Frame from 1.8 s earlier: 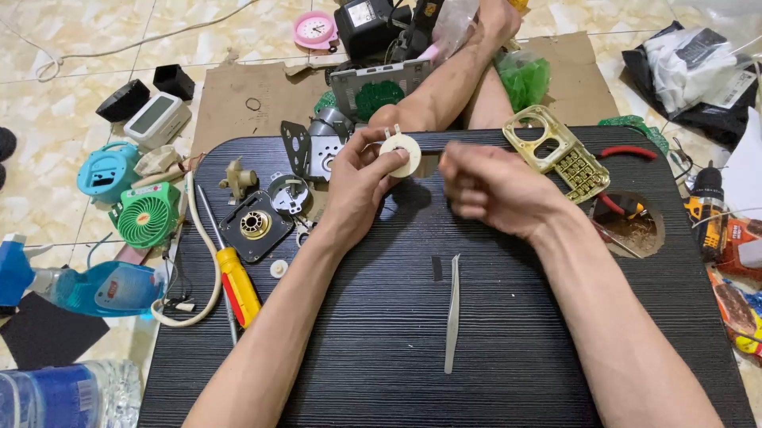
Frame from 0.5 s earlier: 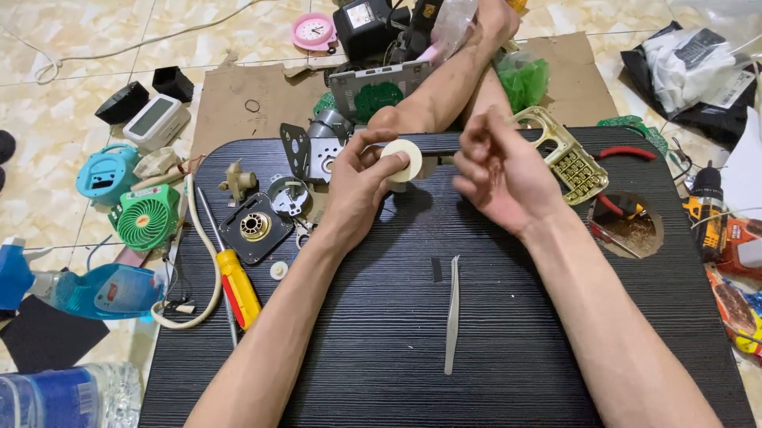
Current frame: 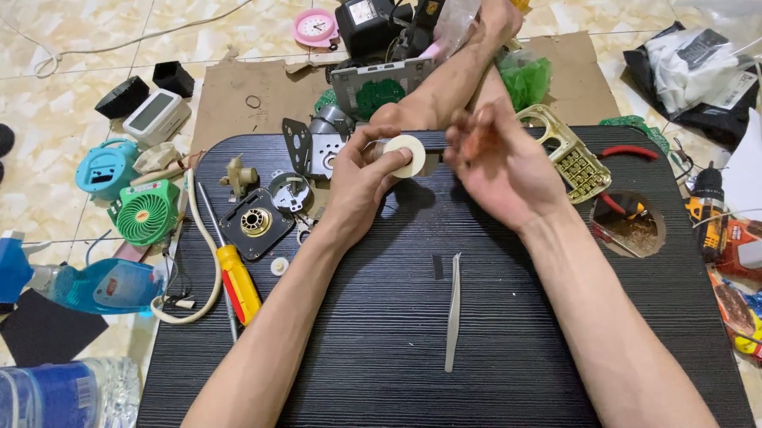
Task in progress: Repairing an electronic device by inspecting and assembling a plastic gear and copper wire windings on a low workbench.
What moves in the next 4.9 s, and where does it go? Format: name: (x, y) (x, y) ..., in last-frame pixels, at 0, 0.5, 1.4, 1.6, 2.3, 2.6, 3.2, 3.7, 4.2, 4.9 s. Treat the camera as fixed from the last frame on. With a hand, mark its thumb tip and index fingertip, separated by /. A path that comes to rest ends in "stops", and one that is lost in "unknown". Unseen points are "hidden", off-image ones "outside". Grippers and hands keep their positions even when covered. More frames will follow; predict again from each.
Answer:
bundle of thin copper wire: (479, 143) hidden hidden hidden hidden (485, 144) hidden hidden (496, 152) (489, 148)
right hand: (505, 100)/(485, 118) (446, 133)/(438, 144) (439, 153)/(439, 183) (466, 135)/(460, 162) (436, 170)/(439, 193) (514, 97)/(501, 113) (462, 129)/(462, 147) (447, 143)/(443, 165) (525, 102)/(508, 112) (521, 100)/(510, 111)

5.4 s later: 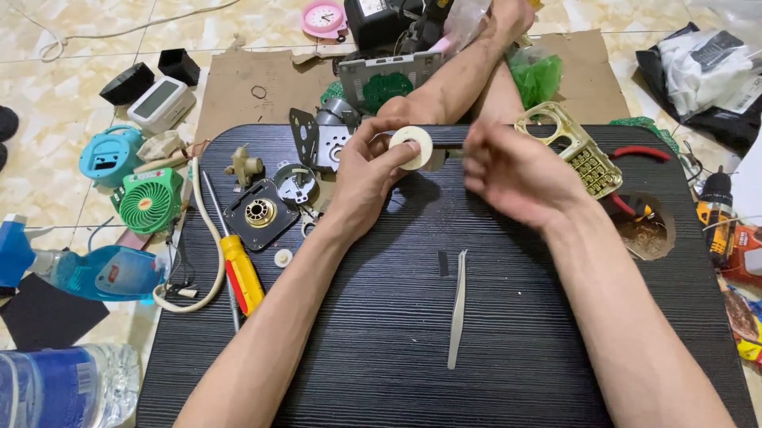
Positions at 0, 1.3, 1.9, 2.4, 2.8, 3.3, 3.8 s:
bundle of thin copper wire: hidden hidden (505, 164) (500, 148) (502, 147) (506, 145) hidden
right hand: (481, 123)/(475, 141) (465, 135)/(459, 152) (518, 95)/(504, 106) (517, 104)/(501, 115) (471, 124)/(461, 139) (537, 93)/(521, 107) (469, 141)/(464, 162)

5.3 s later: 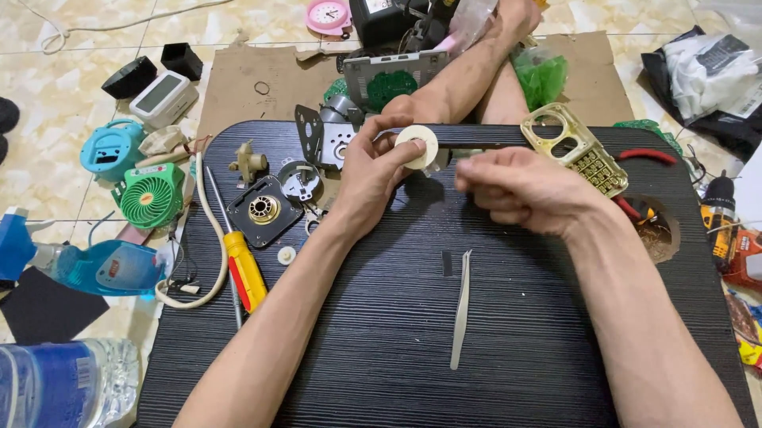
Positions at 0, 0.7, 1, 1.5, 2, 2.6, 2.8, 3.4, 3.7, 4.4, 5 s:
bundle of thin copper wire: hidden hidden (506, 147) (509, 147) (511, 146) (504, 153) (514, 149) (512, 150) (515, 160) (511, 148) (512, 148)
right hand: (462, 167)/(468, 186) (472, 137)/(461, 159) (540, 97)/(523, 112) (447, 153)/(454, 177) (548, 96)/(529, 99) (522, 105)/(500, 125) (554, 100)/(537, 107) (532, 98)/(515, 114) (533, 99)/(509, 115) (550, 98)/(532, 105) (474, 129)/(467, 153)

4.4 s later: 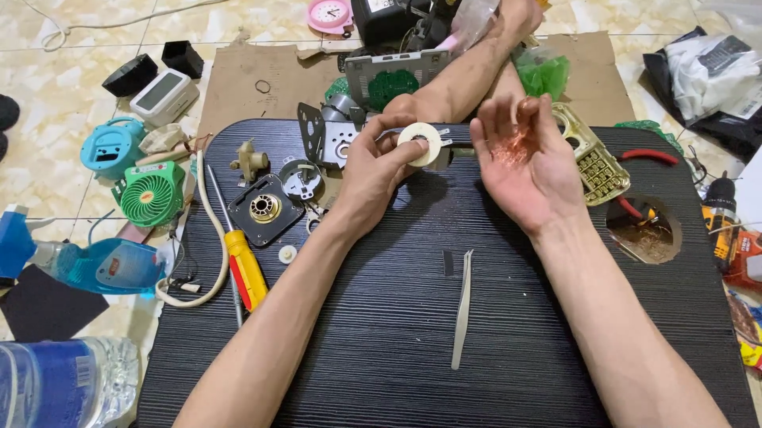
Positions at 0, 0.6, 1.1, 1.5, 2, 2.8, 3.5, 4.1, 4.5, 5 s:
bundle of thin copper wire: (512, 147) (513, 147) (514, 147) (514, 147) hidden hidden hidden (522, 159) (496, 149) (506, 150)
right hand: (551, 98)/(533, 104) (476, 128)/(468, 152) (493, 116)/(481, 128) (544, 97)/(523, 111) (465, 150)/(459, 178) (459, 159)/(458, 177) (480, 130)/(470, 144) (538, 94)/(513, 111) (499, 121)/(492, 135) (481, 125)/(471, 141)

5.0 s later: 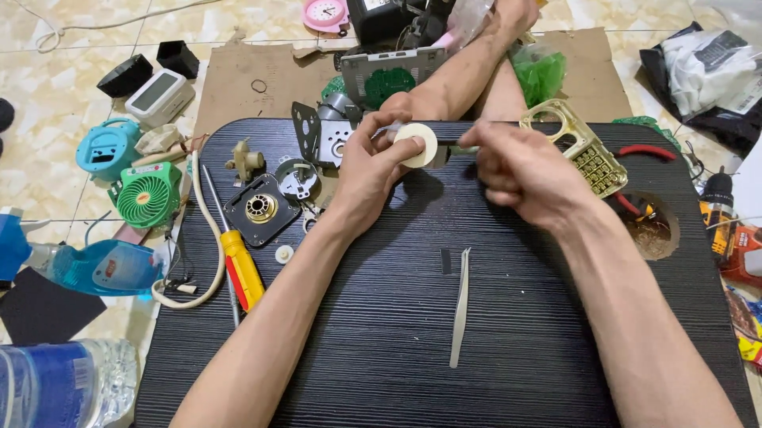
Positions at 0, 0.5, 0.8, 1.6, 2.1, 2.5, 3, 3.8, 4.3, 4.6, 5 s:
bundle of thin copper wire: (504, 147) (514, 147) hidden hidden (520, 145) (514, 150) (507, 157) (505, 162) (509, 158) (507, 154) (503, 148)
left hand: (426, 140)/(409, 110) (428, 140)/(410, 113) (427, 140)/(410, 112) (427, 139)/(410, 112) (422, 142)/(411, 116) (429, 139)/(412, 112) (430, 142)/(414, 114) (430, 142)/(415, 118) (418, 122)/(415, 102) (416, 119)/(408, 99) (425, 122)/(409, 99)
right hand: (479, 122)/(468, 139) (547, 94)/(527, 107) (461, 157)/(458, 179) (459, 147)/(456, 170) (547, 91)/(534, 100) (458, 160)/(457, 181) (523, 99)/(506, 108) (509, 108)/(495, 123) (499, 113)/(484, 106) (432, 148)/(431, 163) (525, 103)/(508, 107)

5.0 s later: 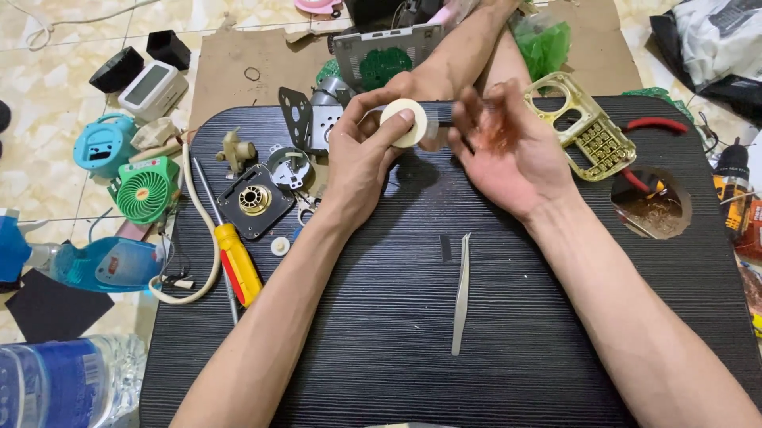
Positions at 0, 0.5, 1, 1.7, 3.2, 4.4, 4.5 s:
bundle of thin copper wire: (495, 133) (496, 129) (497, 124) (496, 124) (499, 142) (512, 136) (506, 142)
right hand: (517, 85)/(499, 90) (439, 134)/(434, 158) (522, 72)/(516, 86) (517, 76)/(512, 93) (473, 97)/(481, 116) (519, 73)/(498, 92) (498, 82)/(478, 100)

